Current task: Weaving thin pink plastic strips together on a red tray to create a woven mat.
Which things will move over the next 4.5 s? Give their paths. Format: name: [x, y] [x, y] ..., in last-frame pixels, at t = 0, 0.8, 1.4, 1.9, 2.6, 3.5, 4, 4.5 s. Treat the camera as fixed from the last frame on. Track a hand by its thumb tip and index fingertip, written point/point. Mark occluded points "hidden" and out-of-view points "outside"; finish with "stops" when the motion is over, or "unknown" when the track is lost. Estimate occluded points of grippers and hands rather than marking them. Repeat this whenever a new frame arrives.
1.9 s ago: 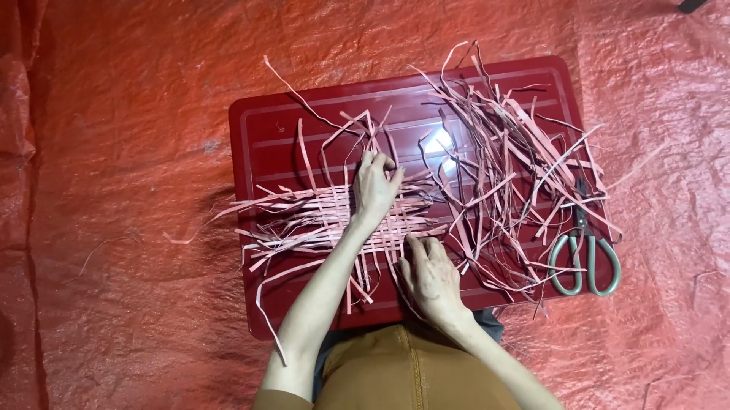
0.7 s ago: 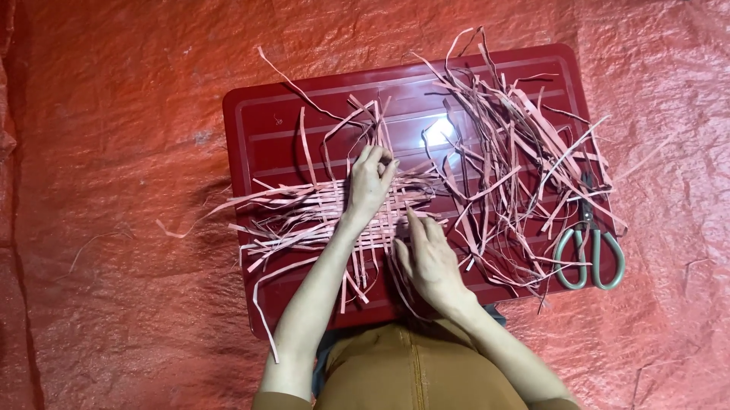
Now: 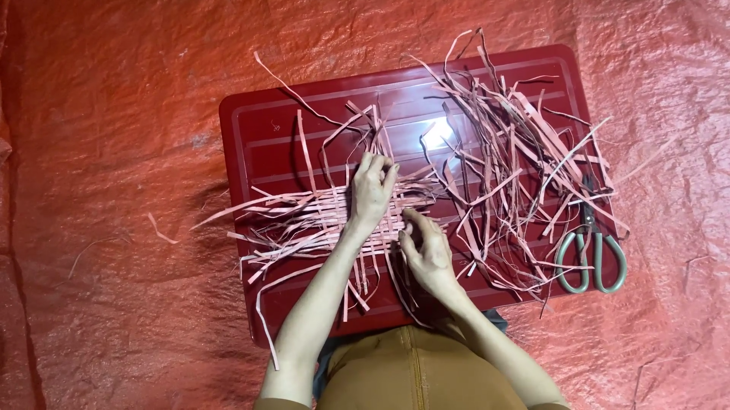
woven pink strip mat: [359, 213] [366, 226] [351, 222] [351, 220] stops
left hand: [396, 168]/[392, 168] [334, 207]/[346, 190] [320, 241]/[321, 230] [323, 233]/[323, 229] [325, 236]/[323, 227] [326, 233]/[321, 213] [330, 239]/[326, 220] [330, 240]/[326, 221]
right hand: [399, 235]/[401, 210] [438, 252]/[423, 229] [370, 241]/[357, 219] [366, 231]/[356, 220] [346, 234]/[338, 219] [352, 236]/[338, 218] [350, 233]/[340, 217] [348, 233]/[337, 210]

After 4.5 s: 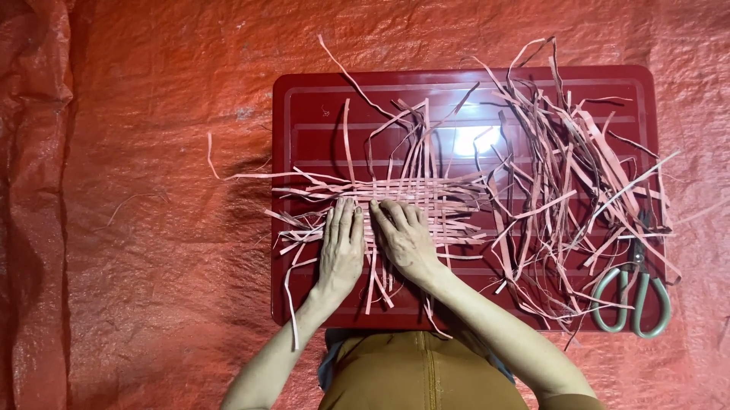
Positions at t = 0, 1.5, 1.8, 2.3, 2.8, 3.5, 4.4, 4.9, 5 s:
left hand: [360, 235]/[360, 216] [361, 234]/[361, 211] [360, 235]/[361, 212] [384, 210]/[373, 180] [383, 209]/[374, 182] [380, 209]/[373, 184] [419, 239]/[418, 206] [418, 264]/[411, 213] [416, 261]/[412, 213]
right hand: [380, 231]/[373, 206] [384, 234]/[372, 204] [392, 217]/[403, 182] [387, 222]/[400, 184] [387, 221]/[399, 183] [388, 220]/[391, 185] [462, 238]/[447, 223] [436, 268]/[429, 228] [435, 267]/[429, 228]

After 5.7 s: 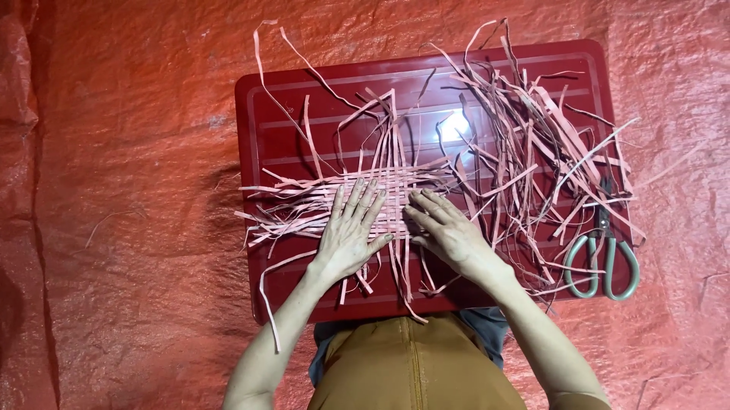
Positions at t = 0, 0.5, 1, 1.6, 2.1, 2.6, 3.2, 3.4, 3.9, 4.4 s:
left hand: [395, 236]/[387, 192] [401, 221]/[401, 187] [404, 187]/[415, 166] [404, 183]/[411, 163] [411, 187]/[412, 162] [412, 197]/[411, 163] stops
right hand: [413, 241]/[405, 210] [418, 227]/[418, 206] [411, 244]/[420, 213] [412, 241]/[413, 216] [413, 241]/[414, 217] [428, 193]/[420, 183] [424, 188]/[422, 185] [426, 189]/[425, 186] [424, 191]/[420, 181] [424, 194]/[418, 182]

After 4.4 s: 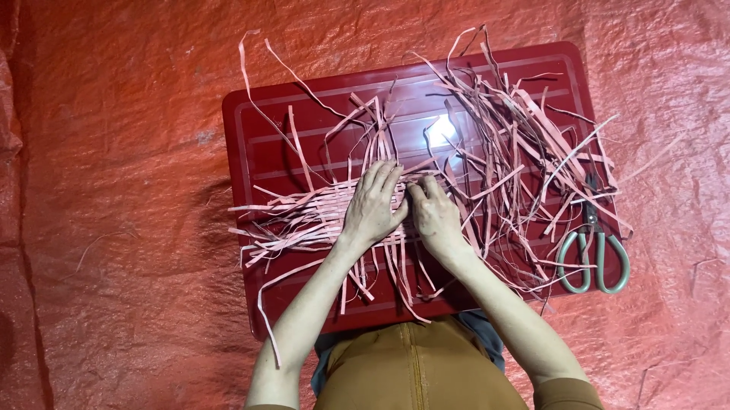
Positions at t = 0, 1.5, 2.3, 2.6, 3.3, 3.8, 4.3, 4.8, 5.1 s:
left hand: [404, 201]/[401, 169] [388, 191]/[400, 170] [398, 197]/[399, 170] [403, 201]/[399, 170] stops
right hand: [416, 200]/[409, 188] [416, 203]/[411, 190] [415, 206]/[410, 192] [418, 209]/[408, 194] [421, 213]/[409, 187] [422, 212]/[410, 191] [410, 255]/[417, 241] [409, 254]/[409, 224] [406, 253]/[403, 225]

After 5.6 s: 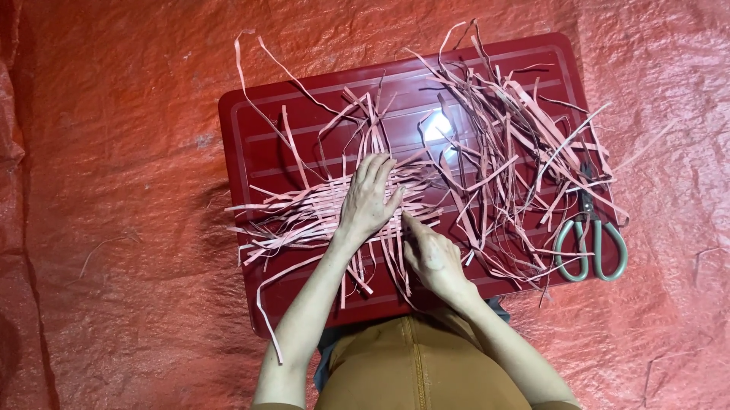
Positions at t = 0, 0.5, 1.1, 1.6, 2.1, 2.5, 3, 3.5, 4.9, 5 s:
left hand: [402, 190]/[395, 162] [403, 194]/[395, 163] [400, 195]/[395, 162] [402, 191]/[395, 163] [377, 184]/[393, 163] [384, 187]/[394, 162] [392, 197]/[395, 161] stops
right hand: [406, 246]/[403, 216] [411, 253]/[407, 219] [413, 256]/[407, 217] [410, 252]/[412, 214] [392, 221]/[396, 193] [399, 217]/[402, 186] [414, 220]/[414, 199] [417, 222]/[411, 201] [418, 230]/[409, 200] [420, 229]/[410, 200]

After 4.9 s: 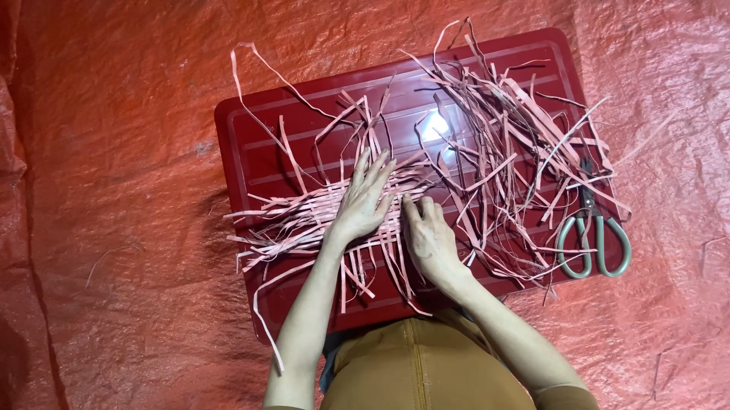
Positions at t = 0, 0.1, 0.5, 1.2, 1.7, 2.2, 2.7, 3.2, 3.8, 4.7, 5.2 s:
left hand: [390, 199]/[394, 163] [390, 199]/[394, 163] [390, 200]/[394, 163] [391, 193]/[396, 163] [390, 193]/[395, 164] [389, 190]/[396, 163] [388, 187]/[397, 164] [386, 187]/[394, 166] [384, 185]/[392, 166] [400, 208]/[394, 163] [397, 207]/[397, 164]
right hand: [417, 231]/[407, 201] [419, 230]/[408, 201] [420, 231]/[408, 191] [419, 231]/[408, 198] [414, 213]/[402, 186] [414, 214]/[402, 188] [417, 217]/[404, 192] [419, 239]/[405, 190] [416, 241]/[403, 189] [414, 239]/[403, 190] [420, 231]/[405, 187]

